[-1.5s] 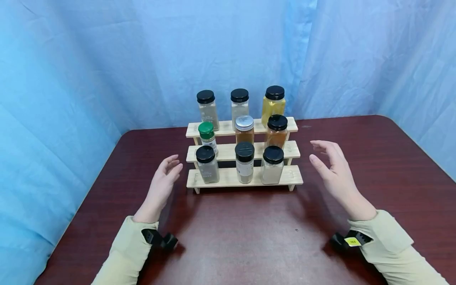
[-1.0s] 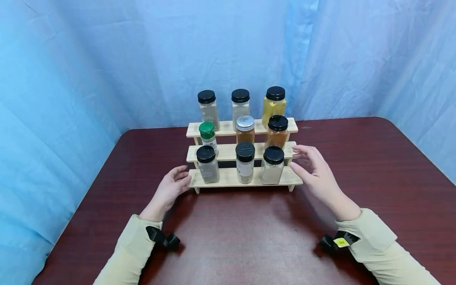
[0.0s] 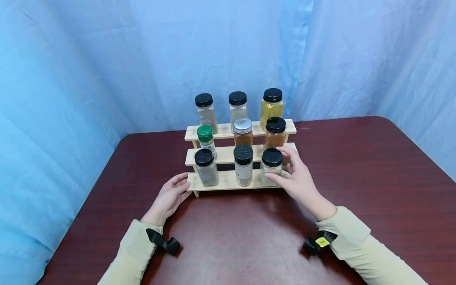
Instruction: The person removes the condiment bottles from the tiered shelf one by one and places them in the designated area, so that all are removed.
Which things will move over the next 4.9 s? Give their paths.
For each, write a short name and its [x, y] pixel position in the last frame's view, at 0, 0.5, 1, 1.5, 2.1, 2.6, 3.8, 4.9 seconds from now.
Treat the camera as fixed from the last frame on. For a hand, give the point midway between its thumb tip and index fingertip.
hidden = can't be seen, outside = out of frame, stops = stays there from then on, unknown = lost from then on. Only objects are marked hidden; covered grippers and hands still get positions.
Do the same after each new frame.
square black-lidded jar of cream powder: [271, 167] [271, 167] [272, 167] [288, 163] [318, 150] [314, 142] [313, 138] [313, 137]
right hand: [274, 160] [275, 161] [276, 161] [295, 157] [325, 145] [320, 136] [318, 130] [328, 126]

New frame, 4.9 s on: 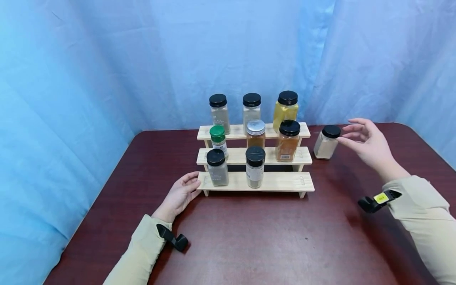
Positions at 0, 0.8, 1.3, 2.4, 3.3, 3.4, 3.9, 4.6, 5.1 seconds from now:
round black-lidded spice shaker with white label: [255, 167] [255, 167] [255, 167] [255, 167] [254, 168] [253, 168] [253, 168] [255, 170] [270, 169]
right hand: [344, 130] [326, 149] [293, 160] [261, 160] [254, 163] [255, 163] [255, 162] [256, 164] [272, 163]

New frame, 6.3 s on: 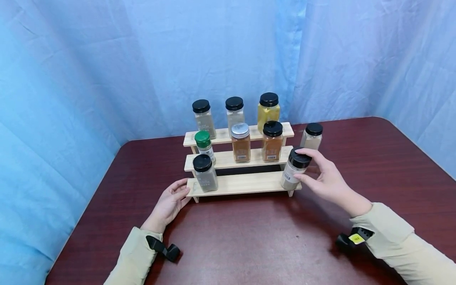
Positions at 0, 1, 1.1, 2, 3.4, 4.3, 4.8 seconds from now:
round black-lidded spice shaker with white label: [295, 169] [315, 161] [319, 158] [328, 143] [333, 135] stops
right hand: [299, 164] [320, 154] [323, 151] [331, 134] [337, 125] [341, 125] [350, 120]

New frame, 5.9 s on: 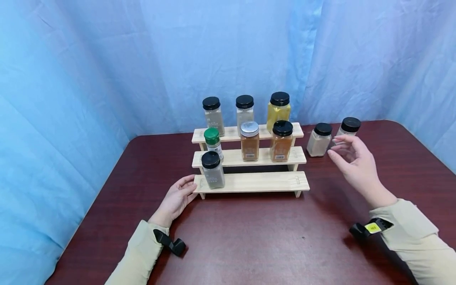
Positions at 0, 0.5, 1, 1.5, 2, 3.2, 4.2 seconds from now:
right hand: [334, 145] [312, 155] [281, 165] [246, 170] [225, 170] [216, 167] [217, 171]

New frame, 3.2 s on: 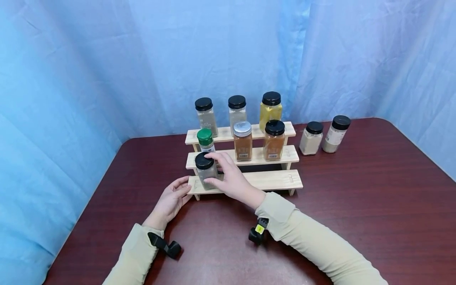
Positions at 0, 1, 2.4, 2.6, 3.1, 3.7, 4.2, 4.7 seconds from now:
square black-lidded jar of gray powder: [207, 171] [207, 176] [253, 185] [265, 185] [294, 179] [326, 171] [355, 156] [362, 148]
right hand: [210, 167] [211, 171] [257, 182] [269, 182] [300, 176] [334, 169] [362, 152] [369, 142]

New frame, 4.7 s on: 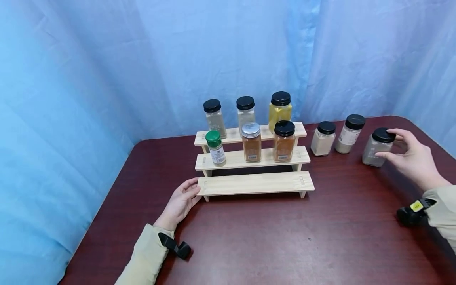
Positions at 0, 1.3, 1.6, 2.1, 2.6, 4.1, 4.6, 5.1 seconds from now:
square black-lidded jar of gray powder: [378, 148] [373, 134] stops
right hand: [386, 142] [383, 129] [383, 128] [386, 123] [389, 122] [343, 149] [322, 151] [307, 146]

